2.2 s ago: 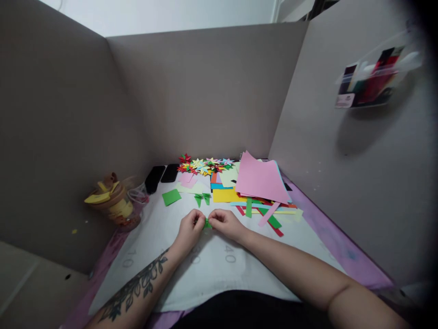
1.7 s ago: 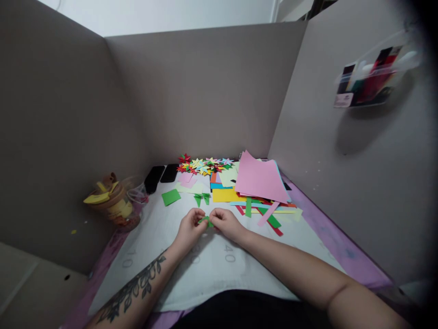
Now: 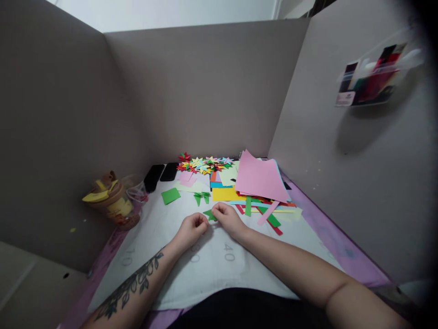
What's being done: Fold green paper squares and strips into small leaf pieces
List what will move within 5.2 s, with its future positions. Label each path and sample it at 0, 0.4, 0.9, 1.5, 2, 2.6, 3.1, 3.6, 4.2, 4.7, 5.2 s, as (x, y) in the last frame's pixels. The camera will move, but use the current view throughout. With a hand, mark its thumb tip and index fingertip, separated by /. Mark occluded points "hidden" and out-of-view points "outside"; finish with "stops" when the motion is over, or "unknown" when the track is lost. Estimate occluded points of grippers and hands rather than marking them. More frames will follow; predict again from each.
folded green paper leaf: (209, 216) (205, 217) (210, 229) (192, 198) (189, 200) hidden hidden hidden (189, 197) stops
green paper square: hidden hidden hidden hidden hidden (168, 197) (167, 198) (193, 199) (201, 214) (202, 213) (208, 207)
green paper square: hidden hidden hidden hidden hidden hidden hidden (191, 201) (201, 215) (200, 213) (175, 201)
left hand: (209, 224)/(207, 225) (202, 213)/(201, 218) (205, 219)/(203, 225) (182, 203)/(181, 209) (194, 216)/(196, 219) (195, 218)/(197, 220) (197, 219)/(199, 219) (185, 203)/(191, 204) (194, 212)/(192, 210) (195, 212)/(190, 211) (175, 200)/(171, 195)
right hand: (212, 211)/(215, 215) (209, 216)/(213, 221) (208, 220)/(205, 213) (195, 195)/(195, 197) (190, 195)/(190, 197) (175, 203)/(175, 200) (171, 202)/(171, 205) (196, 194)/(202, 196) (210, 210)/(209, 207) (210, 215)/(205, 203) (214, 208)/(213, 207)

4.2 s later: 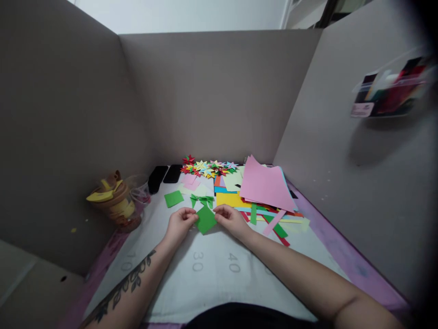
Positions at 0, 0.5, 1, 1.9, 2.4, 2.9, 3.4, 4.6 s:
green paper square: (206, 219) (207, 219) (212, 213) (206, 220) (207, 222) (211, 220) stops
green paper square: (206, 220) (205, 219) (179, 205) (175, 205) stops
left hand: (199, 217)/(196, 214) (200, 216)/(194, 215) (179, 203)/(175, 198) (203, 220)/(201, 220) (205, 224)/(206, 222) (208, 225)/(206, 228) (209, 225)/(204, 228) (205, 222)/(202, 222)
right hand: (215, 216)/(214, 212) (215, 221)/(211, 208) (219, 213)/(218, 212) (221, 217)/(213, 213) (215, 218)/(217, 220) (216, 217)/(219, 219) (217, 217)/(220, 219) (220, 217)/(222, 213)

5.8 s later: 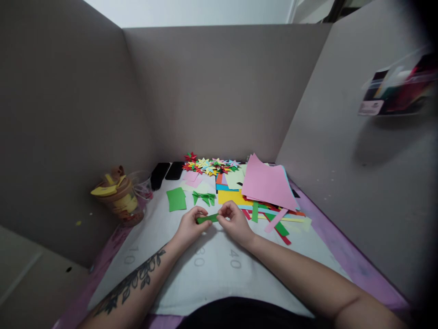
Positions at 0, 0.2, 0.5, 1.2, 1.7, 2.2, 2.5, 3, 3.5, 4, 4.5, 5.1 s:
green paper square: (209, 218) (211, 216) (212, 211) (213, 210) (211, 209) (211, 210) (211, 213) (206, 214) (212, 219) (210, 219) stops
left hand: (210, 222)/(206, 215) (209, 221)/(206, 216) (209, 218)/(204, 214) (212, 219)/(207, 214) (210, 217)/(204, 212) (206, 218)/(204, 212) (206, 215)/(205, 208) (201, 216)/(200, 212) (203, 223)/(210, 227) (208, 229)/(214, 232) (203, 227)/(212, 230) (210, 231)/(217, 231)
right hand: (220, 216)/(223, 213) (221, 214)/(225, 209) (217, 215)/(223, 202) (213, 217)/(219, 203) (223, 205)/(230, 197) (222, 207)/(219, 209) (220, 212)/(217, 214) (216, 224)/(209, 224) (222, 222)/(217, 227) (218, 220)/(217, 223) stops

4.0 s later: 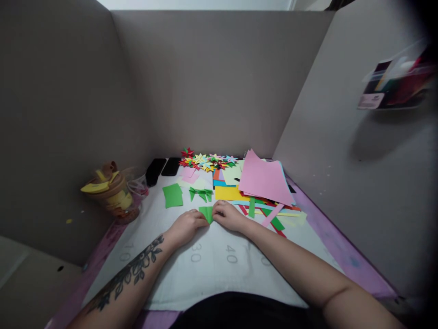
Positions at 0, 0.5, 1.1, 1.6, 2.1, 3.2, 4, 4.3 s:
left hand: (204, 225)/(211, 228) (200, 223)/(209, 226) (207, 227)/(213, 227) (205, 226)/(212, 228) (197, 218)/(205, 220) (201, 214)/(200, 217) (198, 215)/(199, 213) (197, 215)/(199, 214)
right hand: (215, 216)/(213, 219) (212, 214)/(213, 216) (212, 214)/(213, 216) (218, 210)/(217, 207) (215, 222)/(207, 224) (217, 224)/(205, 225) (212, 225)/(199, 222) (218, 225)/(209, 228)

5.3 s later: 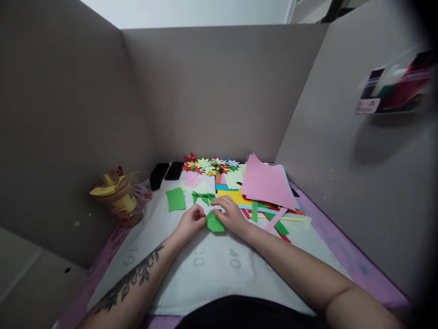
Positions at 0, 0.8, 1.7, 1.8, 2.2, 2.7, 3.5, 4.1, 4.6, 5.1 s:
left hand: (207, 220)/(204, 217) (205, 234)/(217, 229) unknown
right hand: (214, 214)/(210, 208) (220, 224)/(214, 224) (216, 220)/(217, 223) (216, 220)/(217, 223) (216, 219)/(217, 222) (216, 219)/(217, 222) (221, 221)/(212, 222) (219, 226)/(209, 227) (219, 225)/(208, 227) (216, 228)/(208, 232)

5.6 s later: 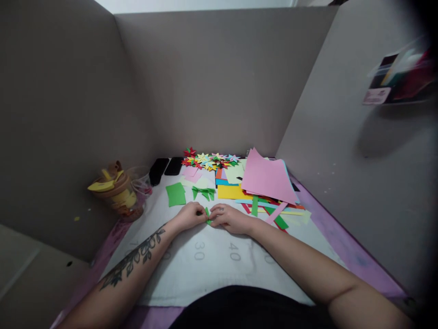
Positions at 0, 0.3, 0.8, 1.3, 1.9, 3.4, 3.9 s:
left hand: (207, 217)/(206, 220) (206, 216)/(205, 219) (205, 215)/(204, 218) (205, 216)/(204, 218) (205, 215)/(203, 217) (204, 216)/(202, 211) (195, 206)/(196, 207)

